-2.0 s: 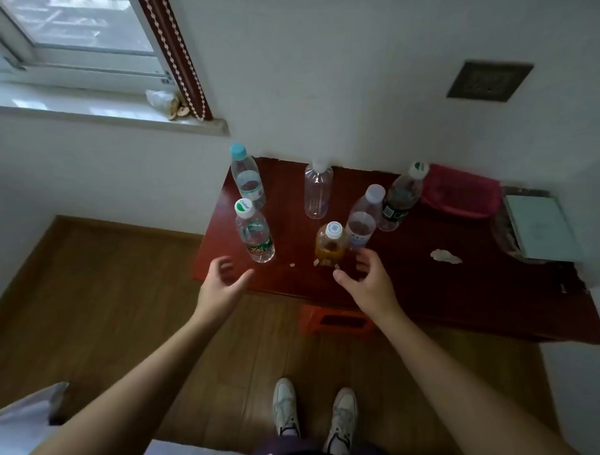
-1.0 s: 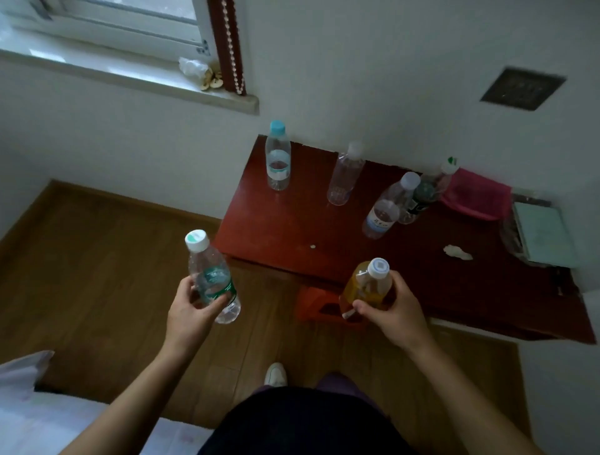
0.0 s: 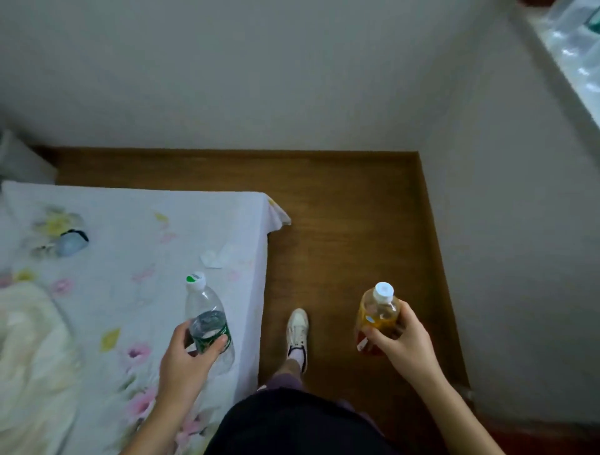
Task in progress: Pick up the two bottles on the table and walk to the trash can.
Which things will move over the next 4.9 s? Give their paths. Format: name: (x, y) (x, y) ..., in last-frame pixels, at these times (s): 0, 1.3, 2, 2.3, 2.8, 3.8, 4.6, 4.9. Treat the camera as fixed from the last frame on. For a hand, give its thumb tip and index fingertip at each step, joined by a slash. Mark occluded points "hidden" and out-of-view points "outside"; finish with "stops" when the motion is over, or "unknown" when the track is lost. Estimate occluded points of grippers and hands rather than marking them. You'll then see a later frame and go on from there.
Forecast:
green-label water bottle with white and green cap: (208, 324) (191, 105) (102, 56) (58, 54) outside outside outside outside
amber tea bottle with white cap: (377, 317) (258, 52) (185, 25) (115, 18) outside outside outside outside
left hand: (227, 337)/(206, 322) (209, 108)/(193, 116) (120, 57)/(102, 68) (73, 53)/(58, 66) outside outside outside outside
right hand: (361, 331)/(375, 307) (254, 52)/(253, 45) (180, 26)/(176, 16) (108, 10)/(107, 11) outside outside outside outside

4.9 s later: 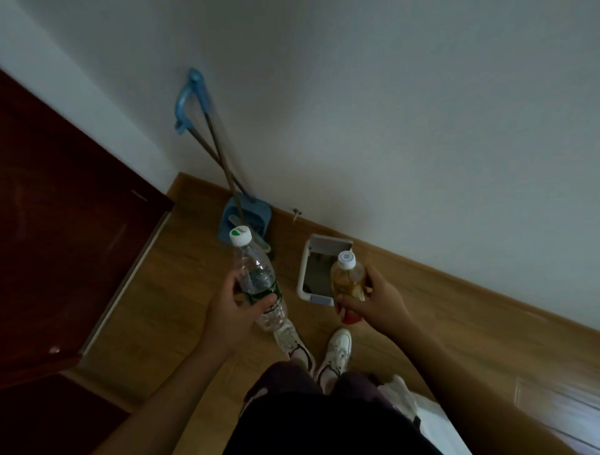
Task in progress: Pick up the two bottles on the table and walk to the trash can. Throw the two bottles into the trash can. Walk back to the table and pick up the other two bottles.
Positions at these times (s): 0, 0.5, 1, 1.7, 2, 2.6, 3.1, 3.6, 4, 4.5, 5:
green-label water bottle with white and green cap: (258, 280) (281, 280) (287, 268) (311, 267) (334, 268) (334, 268) hidden hidden hidden hidden hidden
amber tea bottle with white cap: (348, 284) (343, 291) (339, 276) (319, 265) (319, 265) (319, 265) hidden hidden hidden hidden hidden
left hand: (275, 297)/(253, 270) (290, 295)/(278, 276) (296, 280)/(285, 267) (316, 278)/(307, 260) (323, 274)/(319, 265) (293, 295)/(289, 299) (378, 307)/(372, 306) (431, 289)/(428, 299) (552, 280)/(545, 288) outside outside
right hand: (337, 299)/(351, 276) (330, 296)/(344, 284) (326, 278)/(339, 269) (335, 301)/(336, 299) (339, 314)/(340, 310) (357, 323)/(356, 325) (467, 421)/(462, 419) (584, 443)/(570, 436) outside outside outside

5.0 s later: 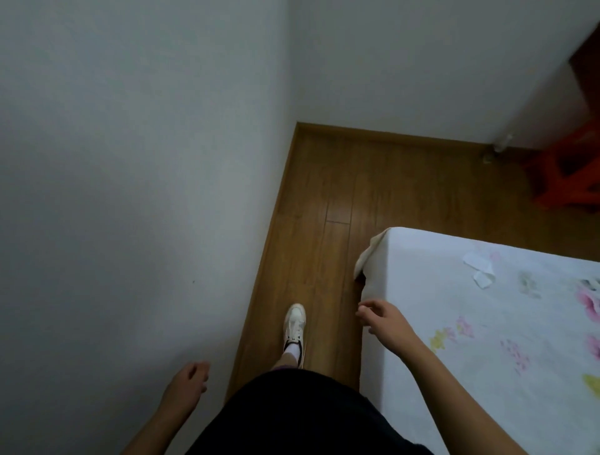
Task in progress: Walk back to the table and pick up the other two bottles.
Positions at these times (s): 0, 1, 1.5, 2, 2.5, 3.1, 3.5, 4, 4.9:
left hand: (207, 367)/(210, 380) (299, 131)/(301, 139) (371, 79)/(367, 88) (476, 77)/(465, 85) (558, 66)/(550, 70) outside outside outside outside
right hand: (358, 307)/(356, 307) (415, 147)/(413, 150) (462, 123)/(458, 126) (494, 175)/(485, 177) outside outside outside outside outside

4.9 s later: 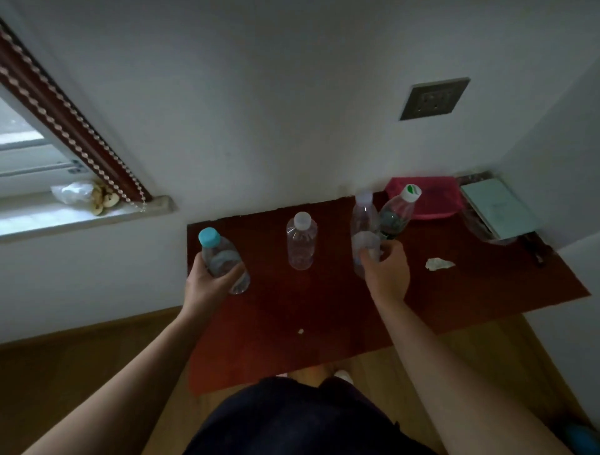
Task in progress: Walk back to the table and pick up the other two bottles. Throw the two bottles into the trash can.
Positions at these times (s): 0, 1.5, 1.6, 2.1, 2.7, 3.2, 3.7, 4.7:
water bottle with turquoise cap: (224, 262) (198, 295) (205, 298) (178, 429) outside outside outside hidden
white and blue label bottle with pale lilac cap: (366, 236) (334, 258) (338, 265) (313, 329) outside outside outside outside
left hand: (243, 267)/(223, 253) (210, 301)/(192, 289) (219, 305)/(200, 295) (202, 434)/(176, 425) outside outside outside unknown
right hand: (361, 248)/(378, 246) (328, 267)/(342, 262) (334, 279)/(345, 273) (319, 364)/(321, 336) outside outside outside outside

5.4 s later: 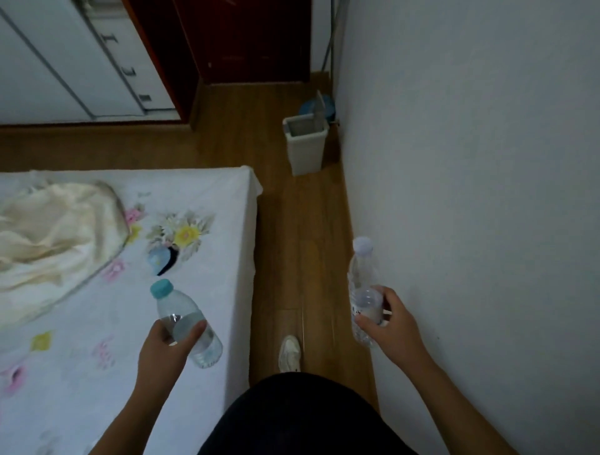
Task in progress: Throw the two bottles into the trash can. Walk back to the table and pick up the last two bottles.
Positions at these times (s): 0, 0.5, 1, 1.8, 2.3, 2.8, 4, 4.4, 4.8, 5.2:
water bottle with turquoise cap: (186, 324) (224, 207) (207, 165) (249, 80) (264, 61) (279, 79) (308, 131) (302, 136) stops
white and blue label bottle with pale lilac cap: (365, 291) (370, 232) (310, 125) (325, 90) (309, 80) (311, 94) (312, 142) (304, 146) stops
left hand: (204, 322)/(189, 323) (241, 185)/(225, 186) (225, 126)/(210, 133) (257, 43)/(251, 45) (273, 22)/(265, 25) (281, 46)/(281, 45) (303, 113)/(305, 109) (288, 97)/(287, 102) (295, 46)/(295, 51) (307, 35)/(305, 45)
right hand: (353, 314)/(367, 290) (355, 231)/(365, 211) (303, 106)/(309, 96) (308, 58)/(318, 59) (299, 48)/(306, 49) (298, 60)/(308, 66) (299, 120)/(308, 123) (296, 124)/(294, 126) (303, 93)/(303, 90) (283, 83)/(287, 90)

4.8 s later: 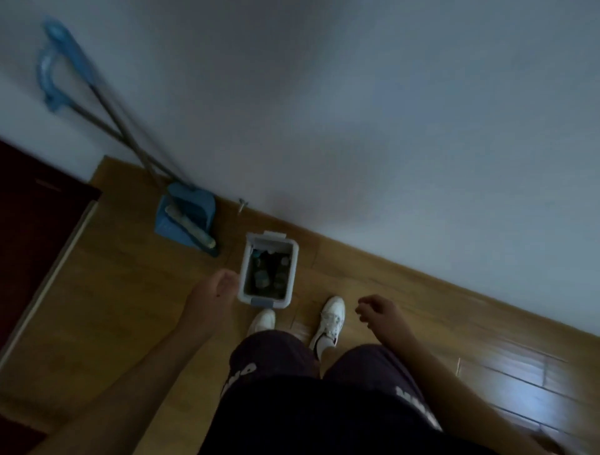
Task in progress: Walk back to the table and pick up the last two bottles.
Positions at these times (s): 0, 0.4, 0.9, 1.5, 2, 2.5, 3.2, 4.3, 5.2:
left hand: (235, 276)/(240, 280) (292, 267)/(291, 273) (393, 289)/(383, 294) (567, 304)/(560, 311) outside outside outside outside outside
right hand: (360, 309)/(355, 307) (423, 384)/(422, 374) outside outside outside outside outside outside outside

